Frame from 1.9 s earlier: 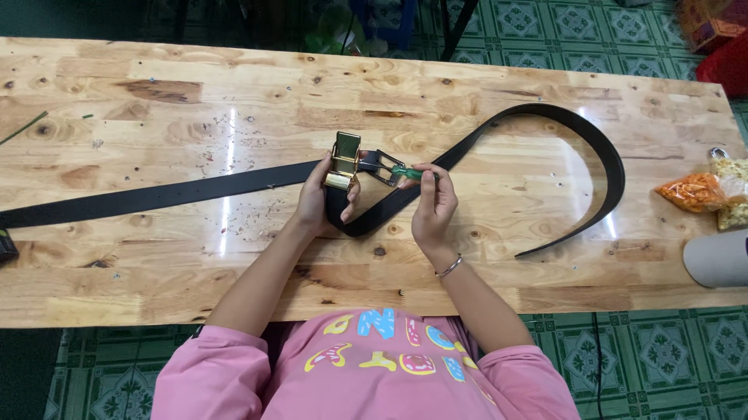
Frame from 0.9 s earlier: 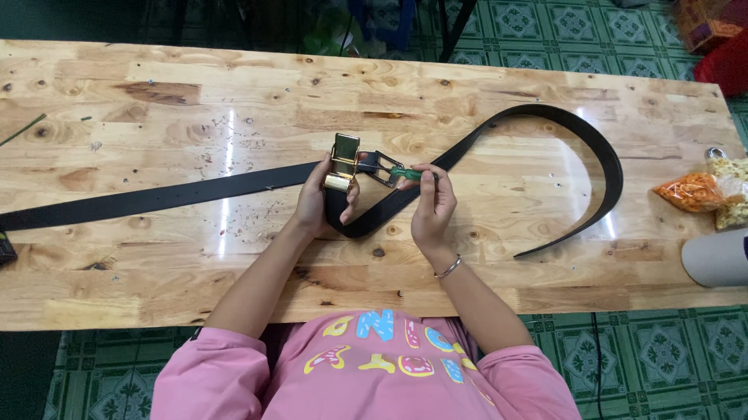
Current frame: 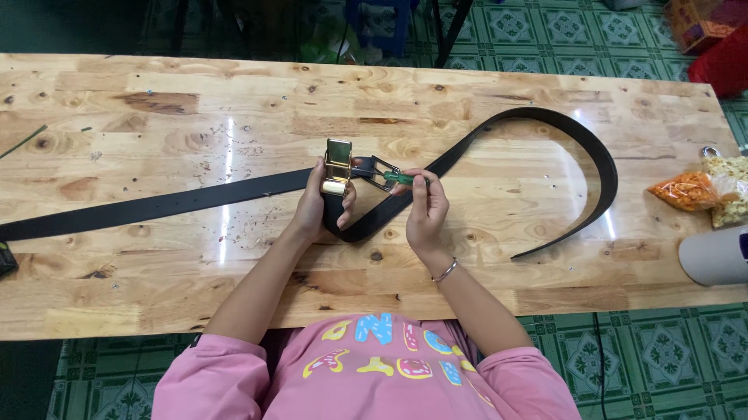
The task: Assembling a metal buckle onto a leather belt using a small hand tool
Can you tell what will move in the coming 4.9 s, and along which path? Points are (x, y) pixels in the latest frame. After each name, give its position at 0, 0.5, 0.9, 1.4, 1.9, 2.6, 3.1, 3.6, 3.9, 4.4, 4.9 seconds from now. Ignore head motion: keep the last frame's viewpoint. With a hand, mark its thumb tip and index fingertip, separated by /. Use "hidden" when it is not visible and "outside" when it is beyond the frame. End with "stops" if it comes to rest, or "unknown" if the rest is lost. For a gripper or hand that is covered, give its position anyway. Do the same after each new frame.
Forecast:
small green-handled screwdriver: (397, 177) (416, 188) (416, 201) (419, 186) (410, 193) (417, 189) (420, 189) (423, 189) (425, 189) (421, 189) (417, 187)
left hand: (317, 156)/(363, 160) (334, 163)/(363, 164) (353, 173)/(362, 183) (378, 230)/(389, 197) (378, 222)/(384, 203) (375, 211)/(382, 188) (374, 211)/(385, 196) (376, 211)/(383, 208) (371, 204)/(380, 199) (370, 205)/(380, 197) (371, 209)/(377, 205)
right hand: (420, 176)/(406, 174) (433, 168)/(421, 178) (408, 176)/(410, 187) (403, 170)/(402, 166) (376, 189)/(390, 188) (400, 170)/(401, 177) (400, 183)/(398, 183) (390, 185)/(384, 186) (438, 164)/(418, 161) (412, 169)/(411, 188) (405, 172)/(408, 189)

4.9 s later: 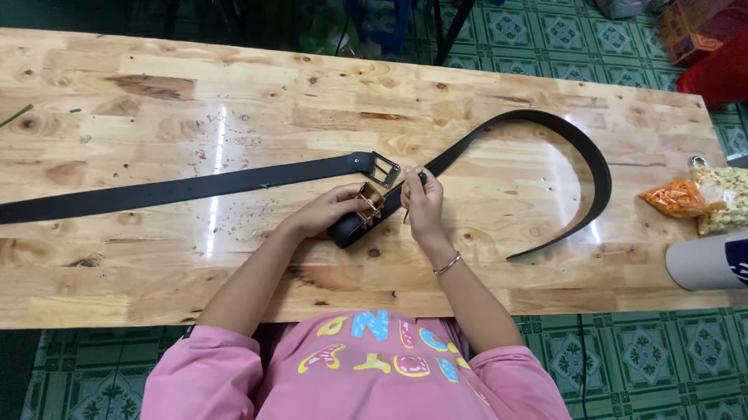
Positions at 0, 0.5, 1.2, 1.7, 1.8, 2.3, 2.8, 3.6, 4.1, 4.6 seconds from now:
small green-handled screwdriver: (418, 184) (405, 192) (396, 204) (393, 195) (393, 195) (393, 198) (393, 200) (392, 200) (394, 199) (396, 193)
left hand: (371, 205)/(378, 201) (359, 172)/(379, 174) (368, 181)/(377, 198) (364, 178)/(374, 191) (364, 177)/(374, 191) (360, 182)/(370, 194) (359, 183)/(367, 202) (360, 185)/(371, 201) (361, 189)/(374, 199) (361, 174)/(375, 186)
right hand: (407, 169)/(410, 186) (397, 171)/(392, 169) (382, 182)/(373, 173) (373, 201)/(368, 162) (373, 200)/(366, 162) (373, 205)/(366, 164) (371, 212)/(367, 171) (375, 208)/(368, 167) (377, 208)/(367, 166) (378, 196)/(373, 166)

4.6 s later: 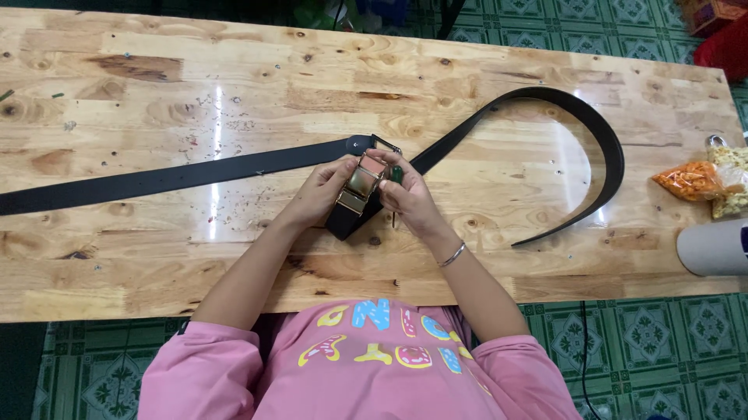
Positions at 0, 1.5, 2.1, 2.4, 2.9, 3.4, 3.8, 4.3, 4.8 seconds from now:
small green-handled screwdriver: (396, 180) (401, 180) (400, 180) (397, 180) (383, 201) (378, 198) (379, 202) (394, 180) (395, 177)
left hand: (359, 161)/(374, 174) (353, 156)/(369, 157) (352, 150)/(364, 164) (348, 151)/(356, 170) (353, 156)/(364, 175) (352, 156)/(365, 172) (361, 160)/(369, 176) (363, 164)/(368, 154) (360, 160)/(366, 151)
right hand: (378, 184)/(372, 151) (378, 173)/(382, 168) (374, 173)/(376, 159) (375, 174)/(372, 169) (377, 176)/(364, 165) (376, 175)/(373, 168) (379, 175)/(371, 173) (376, 170)/(373, 163) (377, 171)/(374, 162)

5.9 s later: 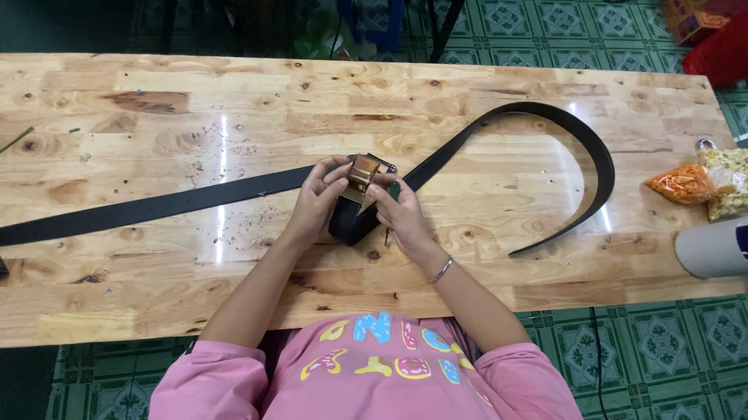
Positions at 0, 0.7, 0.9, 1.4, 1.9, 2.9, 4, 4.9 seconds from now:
small green-handled screwdriver: (394, 194) (397, 194) (396, 194) (396, 192) (393, 192) (389, 194) (373, 208) (359, 228)
left hand: (346, 180)/(345, 157) (345, 180)/(343, 170) (346, 183)/(344, 173) (344, 181)/(346, 176) (344, 181)/(347, 175) (342, 186)/(352, 171) (342, 170)/(343, 175) (344, 170)/(352, 163)
right hand: (372, 190)/(372, 178) (373, 189)/(375, 184) (374, 191)/(375, 186) (378, 189)/(377, 186) (376, 194)/(377, 191) (375, 192)/(375, 187) (355, 209)/(355, 215) (337, 236)/(344, 242)

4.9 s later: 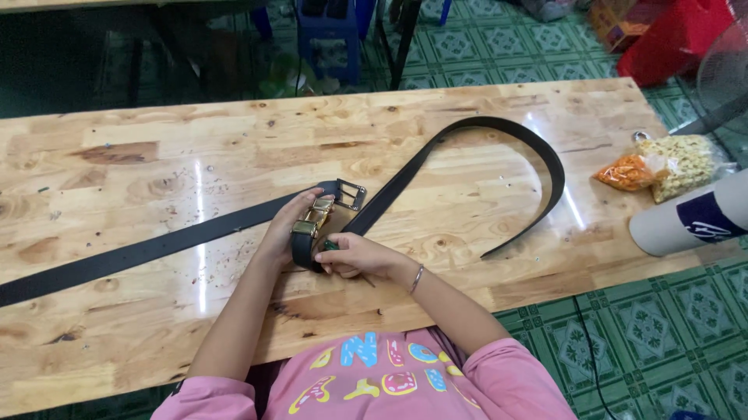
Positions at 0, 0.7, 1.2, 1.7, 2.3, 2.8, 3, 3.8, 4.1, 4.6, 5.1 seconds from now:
black leather belt with gold buckle: (418, 160) (411, 167) (410, 168) (412, 165) (410, 165) (414, 161) (411, 162) stops
small green-handled screwdriver: (333, 247) (333, 247) (333, 247) (334, 253) (336, 252) (367, 213) (369, 205) (361, 202) (362, 202) (360, 208) (367, 200)
left hand: (313, 196)/(321, 188) (324, 201)/(329, 185) (297, 195)/(290, 169) (302, 195)/(295, 173) (309, 196)/(304, 180) (314, 200)/(314, 184) (316, 206)/(319, 183) (310, 230)/(337, 192) (309, 230)/(337, 193) (310, 231)/(340, 196) (309, 233)/(342, 198)
right hand: (313, 258)/(320, 263) (311, 262)/(326, 260) (312, 265)/(310, 253) (304, 276)/(304, 262) (308, 272)/(305, 259) (358, 198)/(347, 191) (376, 187)/(366, 182) (377, 193)/(371, 195) (378, 194)/(372, 197) (374, 198)/(368, 202) (385, 191)/(378, 192)

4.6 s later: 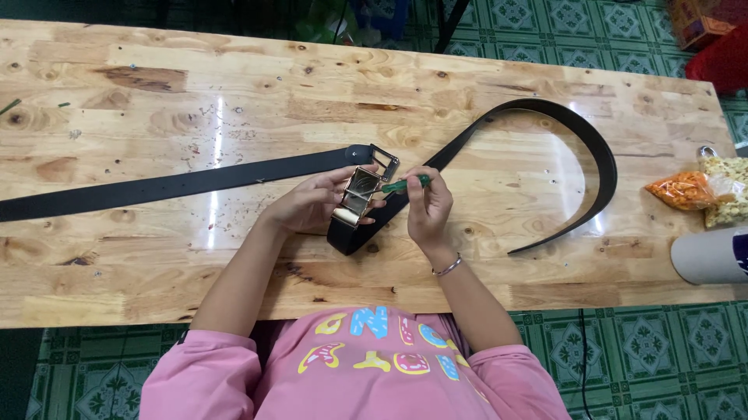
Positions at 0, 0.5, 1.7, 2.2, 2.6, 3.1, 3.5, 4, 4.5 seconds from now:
small green-handled screwdriver: (397, 186) (407, 178) (390, 200) (356, 225) (370, 215) (368, 218) (369, 221) stops
left hand: (341, 202)/(378, 168) (340, 204)/(380, 171) (310, 137)/(340, 149) (306, 140)/(325, 131) (301, 139)/(294, 113) (308, 142)/(297, 112) (312, 147)/(298, 111) (316, 151)/(305, 114) (311, 143)/(306, 114)
right hand: (416, 177)/(407, 180) (430, 172)/(420, 171) (392, 170)/(386, 183) (327, 240)/(340, 218) (350, 206)/(360, 213) (350, 208)/(360, 216) (347, 209)/(356, 213) (343, 214)/(352, 215) (343, 214)/(353, 214)

